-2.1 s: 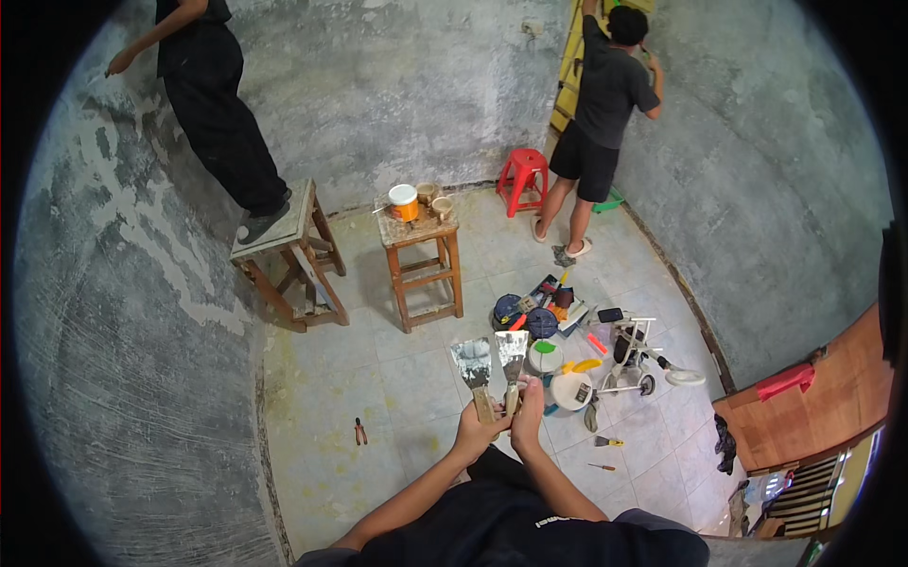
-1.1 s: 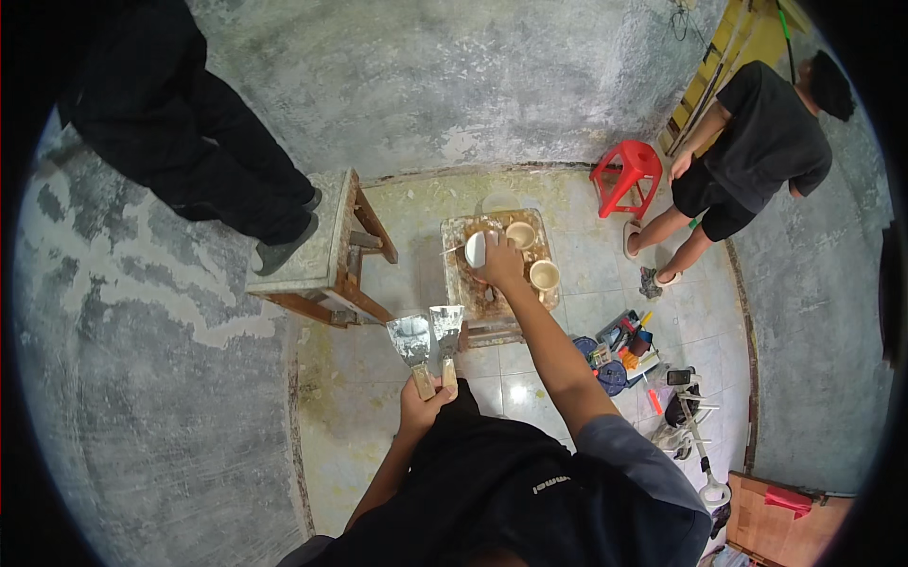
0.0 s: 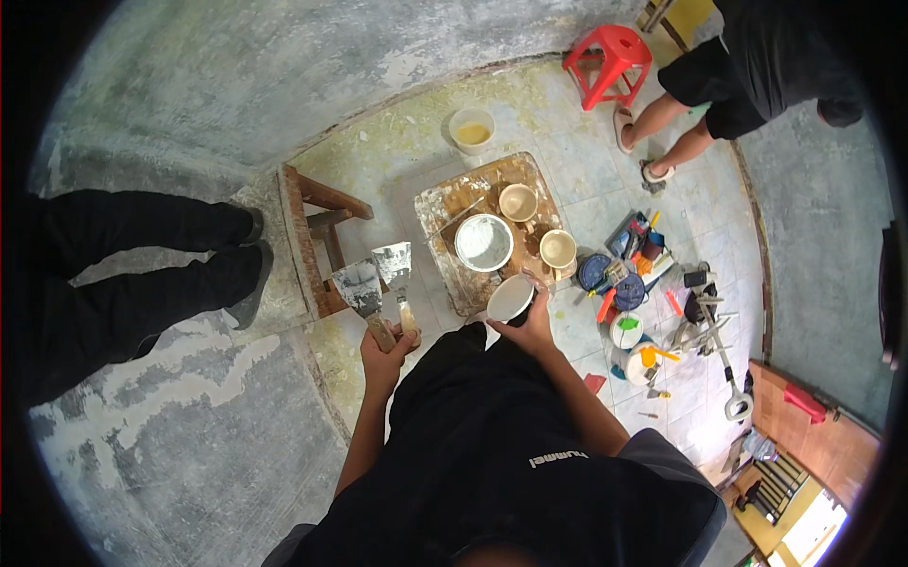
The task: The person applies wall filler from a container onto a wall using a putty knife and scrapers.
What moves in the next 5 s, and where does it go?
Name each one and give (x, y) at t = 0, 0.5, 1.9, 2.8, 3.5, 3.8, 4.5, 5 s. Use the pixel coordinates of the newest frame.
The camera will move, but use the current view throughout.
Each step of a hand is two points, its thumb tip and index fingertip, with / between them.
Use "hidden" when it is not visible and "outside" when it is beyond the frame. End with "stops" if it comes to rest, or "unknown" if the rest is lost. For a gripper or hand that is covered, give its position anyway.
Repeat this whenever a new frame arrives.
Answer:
wide putty knife with wooden handle: (366, 302) (380, 294) (422, 258) (446, 229) (436, 232) (426, 246) (431, 261) (430, 266)
narrower putty knife with dark neck: (399, 282) (414, 279) (505, 242) (492, 242) (496, 240) (513, 235) (489, 244) (477, 248)
white round filler container lid: (511, 298) (501, 288) stops
left hand: (410, 334)/(395, 329) (416, 329)/(404, 321) (422, 278)/(434, 285) (452, 247)/(465, 251) (439, 247)/(452, 255) (428, 266)/(441, 270) (433, 290)/(448, 291) (425, 292)/(445, 295)
right hand: (488, 320)/(528, 276) (484, 309)/(532, 277) (517, 248)/(527, 243) (496, 249)/(504, 235) (507, 244)/(515, 238) (523, 248)/(530, 239) (506, 275)/(514, 261) (501, 272)/(513, 257)

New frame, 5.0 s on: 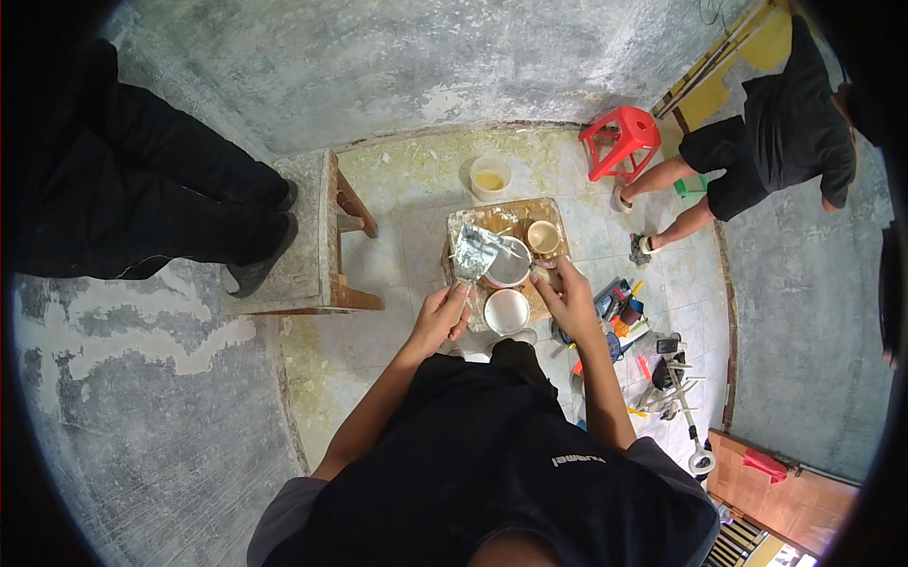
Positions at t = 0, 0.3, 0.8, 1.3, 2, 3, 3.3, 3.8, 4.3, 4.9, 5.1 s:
wide putty knife with wooden handle: (470, 266) (468, 268) (465, 270) (482, 261) (492, 257) (448, 270) (458, 256) (468, 250) (454, 252) stops
narrower putty knife with dark neck: (519, 257) (526, 251) (523, 247) (530, 251) (523, 272) (519, 264) (503, 266) (499, 261) (500, 260) (538, 254) (547, 240)
left hand: (462, 288)/(476, 297) (458, 289)/(473, 299) (453, 291)/(467, 305) (467, 280)/(480, 296) (477, 274)/(491, 292) (441, 287)/(451, 302) (451, 273)/(463, 268) (462, 266)/(473, 269) (450, 266)/(463, 269) (447, 274)/(461, 284) (451, 279)/(456, 295)
right hand: (537, 280)/(548, 270) (541, 275)/(549, 268) (545, 272)/(547, 263) (550, 282)/(552, 270) (536, 299)/(542, 290) (528, 272)/(535, 266) (510, 273)/(519, 269) (507, 270)/(513, 261) (512, 267)/(512, 260) (558, 262)/(558, 259) (565, 267)/(564, 254)

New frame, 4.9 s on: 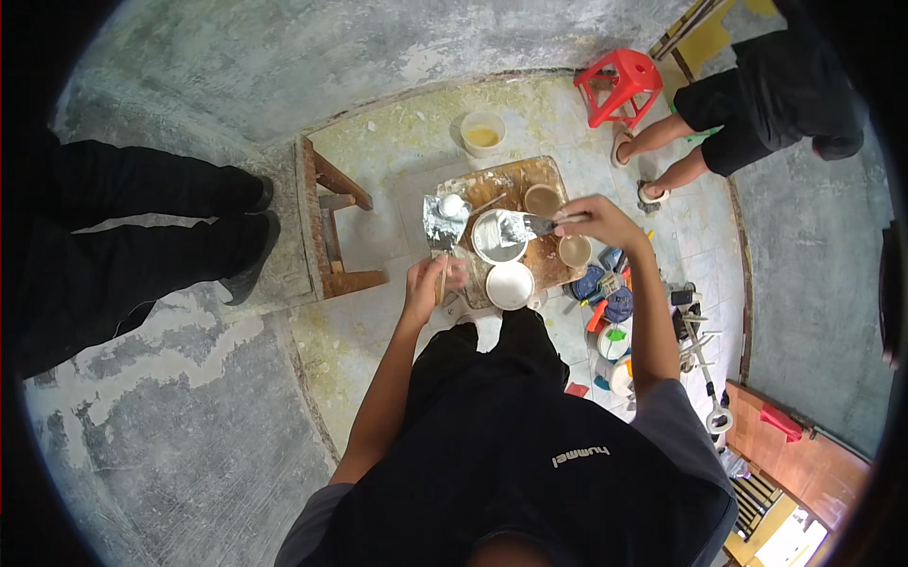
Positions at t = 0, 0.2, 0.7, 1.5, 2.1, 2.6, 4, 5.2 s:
wide putty knife with wooden handle: (443, 238) (444, 240) (448, 228) (430, 229) (439, 248) (399, 267) (386, 277) (615, 399)
narrower putty knife with dark neck: (536, 225) (545, 213) (514, 221) (546, 227) (500, 242) (462, 253) (447, 251) (669, 437)
white round filler container lid: (509, 285) (509, 285) (509, 285) (509, 285) (506, 283) (504, 282) (495, 235) (567, 331)
left hand: (439, 256)/(456, 263) (442, 264)/(450, 279) (449, 257)/(463, 273) (450, 264)/(456, 274) (488, 289)/(471, 281) (452, 296)/(435, 297) (436, 299)/(423, 303) (602, 424)/(596, 423)
right hand: (560, 234)/(559, 229) (567, 243)/(565, 227) (533, 255)/(536, 240) (554, 266)/(555, 250) (501, 271)/(495, 258) (491, 303)/(527, 262) (482, 252)/(510, 208) (647, 459)/(660, 442)

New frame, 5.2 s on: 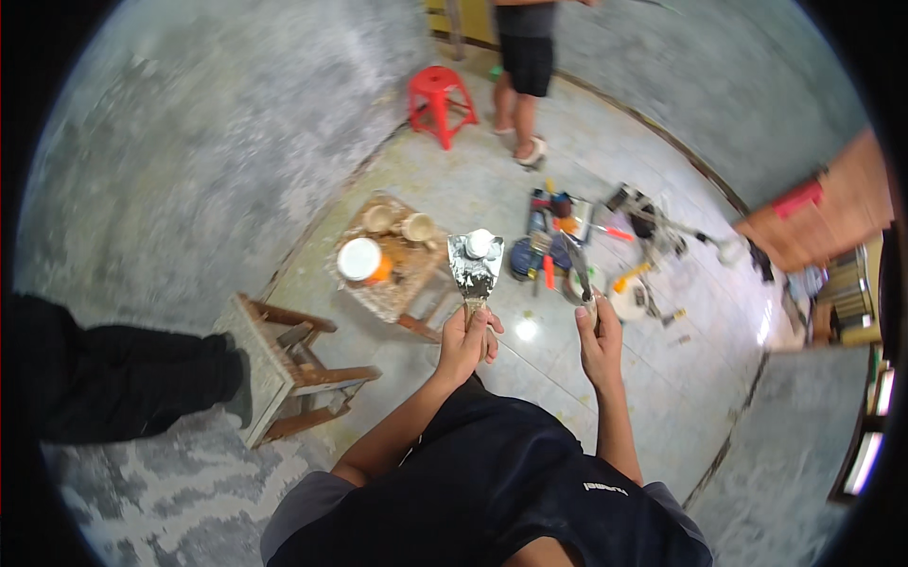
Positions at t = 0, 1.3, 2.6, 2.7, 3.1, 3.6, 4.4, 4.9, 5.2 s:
wide putty knife with wooden handle: (475, 282) (775, 418) hidden hidden (816, 422) (815, 447) (813, 450) (811, 455) (810, 458)
narrower putty knife with dark neck: (582, 274) (780, 469) (883, 344) (879, 374) (815, 463) (785, 499) stops
left hand: (479, 309)/(493, 318) (771, 415)/(756, 432) (814, 417)/(806, 428) (814, 420)/(805, 430) (816, 418)/(808, 426) (816, 443)/(808, 448) (814, 446)/(806, 451) (812, 452)/(804, 456) (811, 455)/(803, 459)
right hand: (580, 310)/(584, 286) (768, 485)/(777, 483) (870, 374)/(869, 371) (870, 392)/(869, 391) (811, 467)/(811, 470) (781, 500)/(780, 504) (779, 502)/(777, 505) (774, 512)/(774, 515) (777, 509)/(777, 513)

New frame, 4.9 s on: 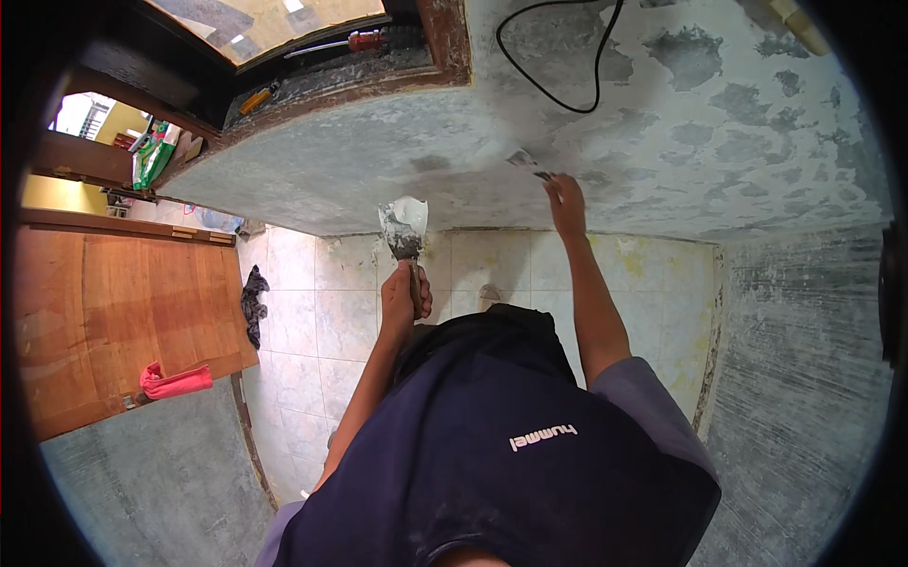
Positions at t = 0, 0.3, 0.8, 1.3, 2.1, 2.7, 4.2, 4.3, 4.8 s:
wide putty knife with wooden handle: (406, 244) (412, 237) (444, 222) (444, 209) (437, 209) (448, 195) (437, 209) stops
narrower putty knife with dark neck: (535, 169) (521, 161) (501, 212) (528, 194) (511, 169) (541, 178) (500, 170) (535, 180) (542, 234)
left hand: (401, 261)/(422, 279) (407, 254)/(428, 272) (436, 237)/(452, 258) (437, 224)/(455, 242) (431, 223)/(448, 243) (442, 208)/(456, 230) (432, 223)/(445, 245) stops
right hand: (545, 185)/(551, 178) (537, 179)/(543, 171) (519, 226)/(525, 216) (538, 211)/(547, 206) (521, 188)/(532, 187) (546, 192)/(556, 191) (516, 184)/(528, 182) (544, 191)/(556, 190) (552, 249)/(562, 249)

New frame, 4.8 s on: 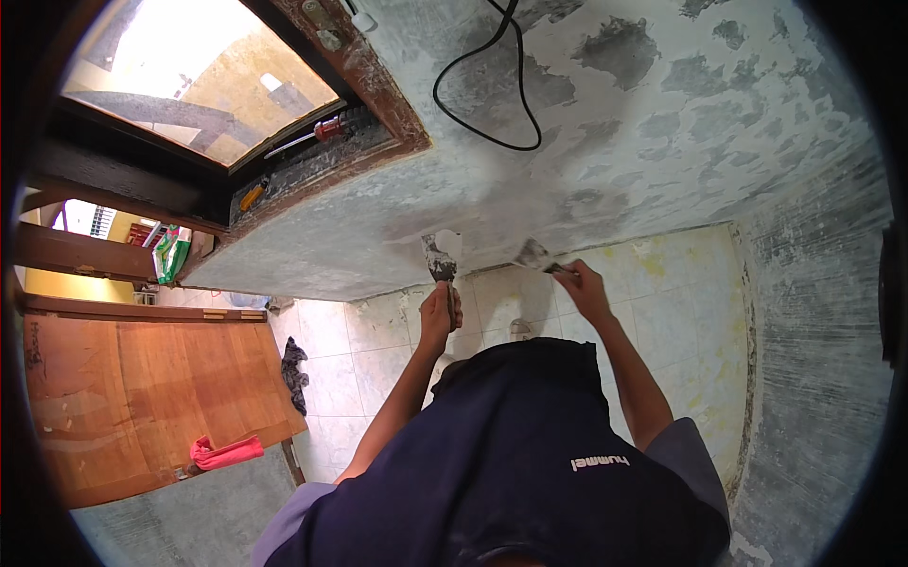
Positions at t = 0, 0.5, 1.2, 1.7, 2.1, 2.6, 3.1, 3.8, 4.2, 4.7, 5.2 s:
wide putty knife with wooden handle: (443, 268) (432, 271) (401, 274) (404, 274) (403, 273) (409, 277) (432, 278) (455, 355) (477, 370) (469, 320) (445, 297)
narrower putty knife with dark neck: (546, 264) (468, 257) (468, 193) (460, 196) (517, 198) (585, 200) (600, 204) (616, 387) (532, 377) (500, 318) (494, 261)
left hand: (440, 281)/(457, 298) (428, 286)/(448, 300) (400, 287)/(423, 300) (404, 287)/(426, 300) (405, 286)/(427, 298) (409, 290)/(432, 303) (427, 297)/(449, 310) (456, 367)/(478, 376) (479, 383)/(501, 391) (468, 331)/(485, 335) (445, 305)/(460, 307)
right hand: (558, 277)/(569, 274) (483, 266)/(498, 259) (487, 203)/(495, 194) (482, 204)/(489, 196) (529, 208)/(536, 199) (588, 214)/(593, 212) (606, 219)/(610, 214) (616, 399)/(612, 403) (548, 396)/(548, 395) (509, 327)/(517, 322) (495, 273)/(497, 270)

